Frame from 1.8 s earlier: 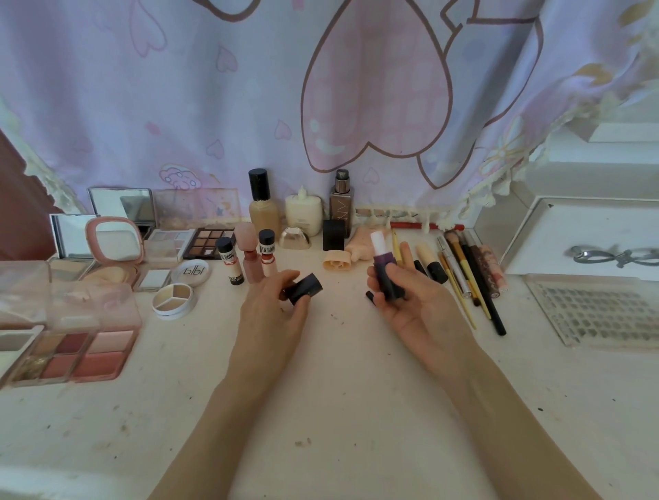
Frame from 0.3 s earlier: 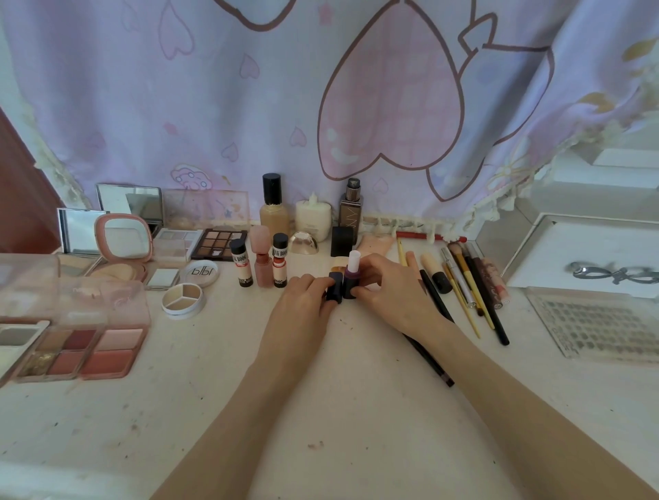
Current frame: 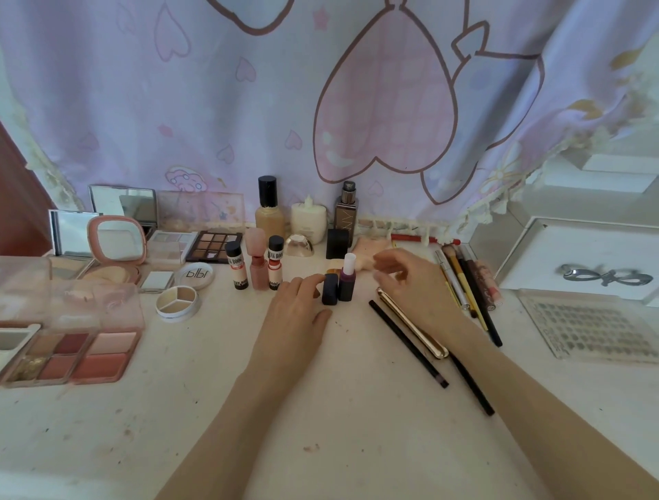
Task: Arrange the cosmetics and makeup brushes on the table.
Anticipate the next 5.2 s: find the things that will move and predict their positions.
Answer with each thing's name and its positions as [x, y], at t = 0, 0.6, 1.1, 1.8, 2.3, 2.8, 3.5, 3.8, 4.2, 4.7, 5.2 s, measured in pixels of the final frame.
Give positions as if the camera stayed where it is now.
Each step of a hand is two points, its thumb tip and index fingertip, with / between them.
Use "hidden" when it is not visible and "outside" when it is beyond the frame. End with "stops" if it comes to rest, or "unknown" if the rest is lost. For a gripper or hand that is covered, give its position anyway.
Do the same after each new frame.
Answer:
slim peach concealer tube: [409, 268] [410, 270] [431, 231] [368, 306] [368, 307] [370, 309] [371, 300] [365, 295] [273, 266] [221, 256] [223, 255]
left hand: [327, 301]/[326, 266] [318, 307]/[312, 285] [305, 292]/[306, 269] [342, 298]/[342, 320] [360, 314]/[352, 313] [362, 319]/[363, 309] [347, 316]/[356, 306] [349, 312]/[355, 305] [268, 296]/[276, 299] [223, 282]/[235, 285] [225, 282]/[231, 272]
right hand: [371, 272]/[366, 255] [412, 276]/[425, 285] [456, 243]/[449, 247] [395, 291]/[376, 304] [394, 293]/[379, 294] [391, 293]/[380, 291] [398, 285]/[398, 263] [377, 274]/[375, 274] [297, 247]/[293, 229] [260, 339]/[260, 306] [262, 340]/[258, 307]

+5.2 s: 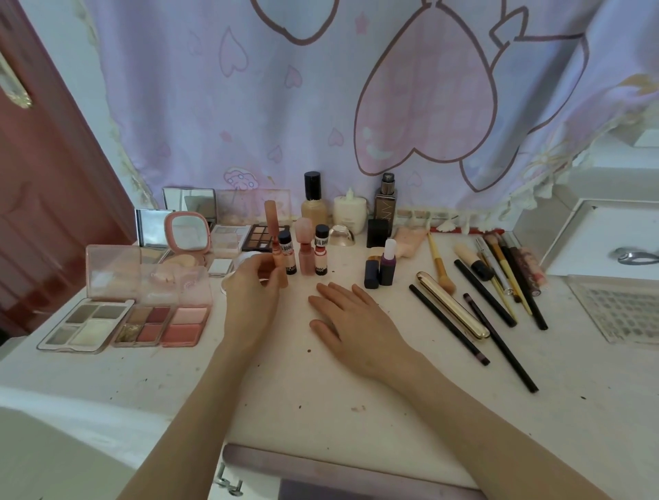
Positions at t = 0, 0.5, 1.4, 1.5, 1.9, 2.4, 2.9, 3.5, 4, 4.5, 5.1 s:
beige concealer with black cap: [474, 261] [474, 261] [474, 261] [474, 261] [474, 261] [474, 261] [474, 255] [416, 305] [409, 310] [418, 310] [427, 304]
left hand: [278, 266]/[282, 258] [293, 272]/[267, 250] [292, 276]/[292, 270] [294, 279]/[287, 269] [332, 310]/[325, 279] [435, 336]/[433, 302] [429, 334]/[434, 303] [414, 316]/[413, 301] [380, 289]/[394, 324] [422, 317]/[414, 310] [413, 317]/[418, 306]
right hand: [311, 317]/[306, 289] [320, 310]/[313, 283] [323, 308]/[315, 285] [323, 308]/[315, 284] [372, 282]/[357, 268] [497, 265]/[502, 262] [479, 255]/[491, 256] [430, 284]/[423, 301] [413, 301]/[417, 316] [428, 300]/[421, 302] [442, 290]/[435, 269]

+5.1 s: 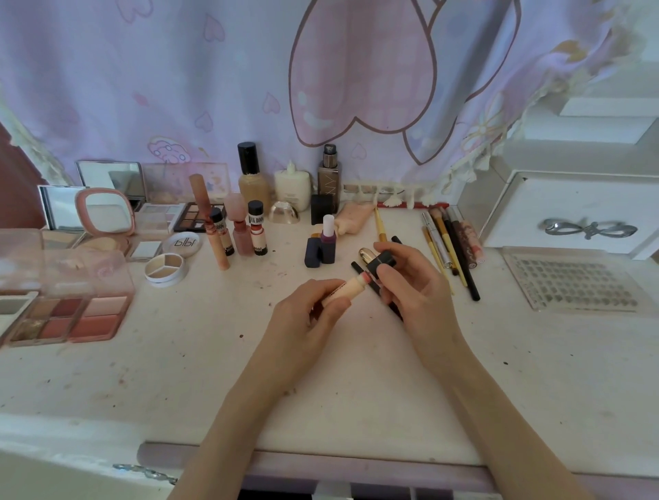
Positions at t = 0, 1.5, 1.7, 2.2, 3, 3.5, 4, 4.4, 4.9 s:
beige concealer with black cap: [359, 281] [240, 245] stops
slim silver mascara tube: [438, 239] [438, 239] [438, 239] [438, 239] [438, 239] [432, 227] [409, 207] [317, 287] [299, 280]
left hand: [347, 295]/[353, 284] [247, 317]/[240, 268] [246, 317]/[239, 268] [245, 317]/[240, 273] [359, 308]/[365, 273] [356, 306]/[364, 271] [335, 283]/[347, 262] [287, 259]/[300, 240] [291, 260]/[294, 250]
right hand: [376, 266]/[369, 245] [238, 245]/[243, 242] [240, 252]/[244, 244] [266, 270]/[263, 261] [433, 240]/[446, 245] [438, 239]/[451, 246] [412, 213]/[415, 236] [333, 280]/[319, 303] [316, 289]/[310, 307]

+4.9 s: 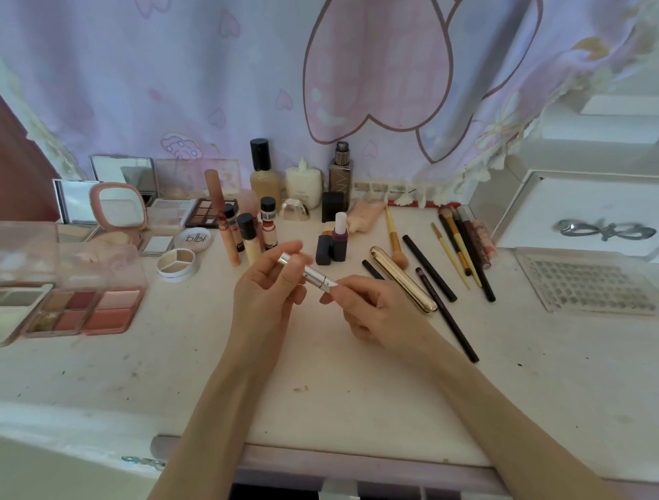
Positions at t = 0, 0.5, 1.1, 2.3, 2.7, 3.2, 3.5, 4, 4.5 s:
slim silver mascara tube: [314, 276] [331, 276] [308, 280] [276, 226] [272, 223] stops
left hand: [305, 256]/[308, 247] [313, 267]/[322, 245] [305, 260]/[293, 258] [257, 306]/[243, 272] [254, 307]/[243, 266] [252, 308]/[243, 265] [255, 313]/[243, 271] [338, 319]/[341, 273] [344, 313]/[347, 270]
right hand: [329, 287]/[323, 304] [352, 278]/[333, 308] [329, 308]/[325, 306] [277, 237]/[272, 234] [272, 239]/[270, 233] [275, 255]/[277, 239] [301, 276]/[301, 259] [484, 240]/[485, 235] [495, 239]/[500, 255]

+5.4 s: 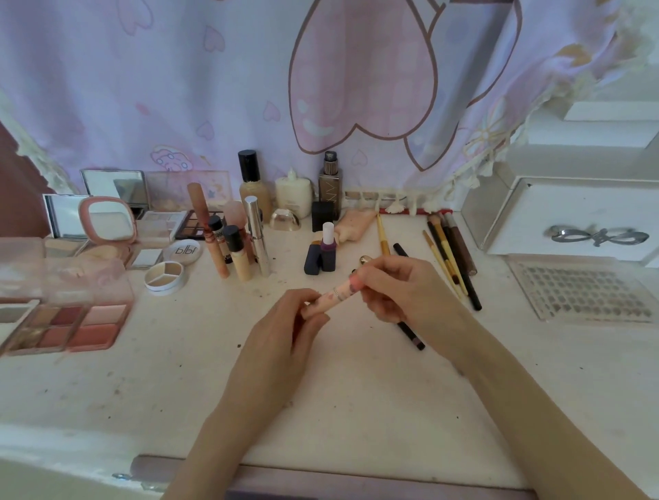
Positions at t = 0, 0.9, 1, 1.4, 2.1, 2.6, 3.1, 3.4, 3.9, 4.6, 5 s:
pink and silver lipstick: [357, 280] [338, 328] [340, 330] [350, 321] [334, 268] [332, 263] stops
pale pink lipstick cap: [327, 300] [319, 324] [321, 327] [317, 317] [302, 285] [305, 280] [312, 280] stops
brown lip gloss with silver cap: [461, 245] [461, 245] [461, 245] [461, 245] [461, 245] [461, 245] [461, 245] [461, 245] [456, 235] [424, 209] [300, 298]
left hand: [328, 314]/[325, 299] [309, 312]/[301, 339] [308, 313]/[298, 342] [305, 297]/[306, 330] [303, 286]/[287, 290] [310, 288]/[301, 280] [313, 290]/[301, 286] [311, 292]/[301, 281] [306, 300]/[298, 291] [283, 277]/[291, 264] [254, 267]/[276, 240]
right hand: [352, 278]/[346, 286] [319, 331]/[315, 323] [318, 333]/[319, 329] [314, 337]/[323, 310] [329, 266]/[327, 276] [327, 265]/[324, 264] [326, 271]/[327, 262] [378, 253]/[377, 246] [469, 249]/[474, 268] [435, 237]/[427, 239] [336, 296]/[321, 320]

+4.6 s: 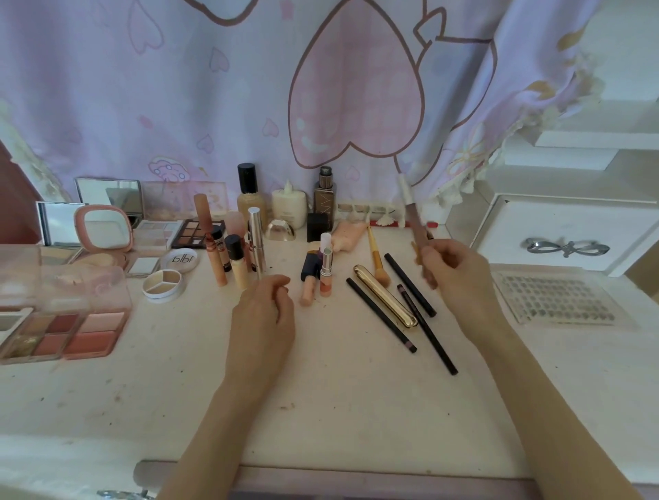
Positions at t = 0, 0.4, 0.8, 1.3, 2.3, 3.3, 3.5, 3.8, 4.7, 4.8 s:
brown lip gloss with silver cap: [415, 222] [306, 301] [294, 303] [306, 306] [298, 310] [186, 259] [190, 257] stops
gold mascara tube: [385, 296] [385, 296] [385, 296] [385, 296] [385, 296] [385, 296] [385, 296] [385, 296] [385, 296] [357, 301]
left hand: [282, 285]/[289, 272] [260, 273]/[279, 248] [276, 276]/[281, 269] [273, 281]/[281, 252] [269, 268]/[276, 266] [201, 357]/[196, 298] [200, 357]/[195, 297] [200, 357]/[195, 297] [267, 369]/[275, 354] [302, 372]/[312, 347]
right hand: [425, 247]/[417, 249] [334, 302]/[321, 324] [311, 320]/[307, 338] [323, 311]/[309, 341] [317, 328]/[302, 337] [196, 280]/[194, 276] [196, 282]/[200, 274] [200, 292]/[202, 281] [322, 340]/[319, 336] [361, 314]/[360, 305]

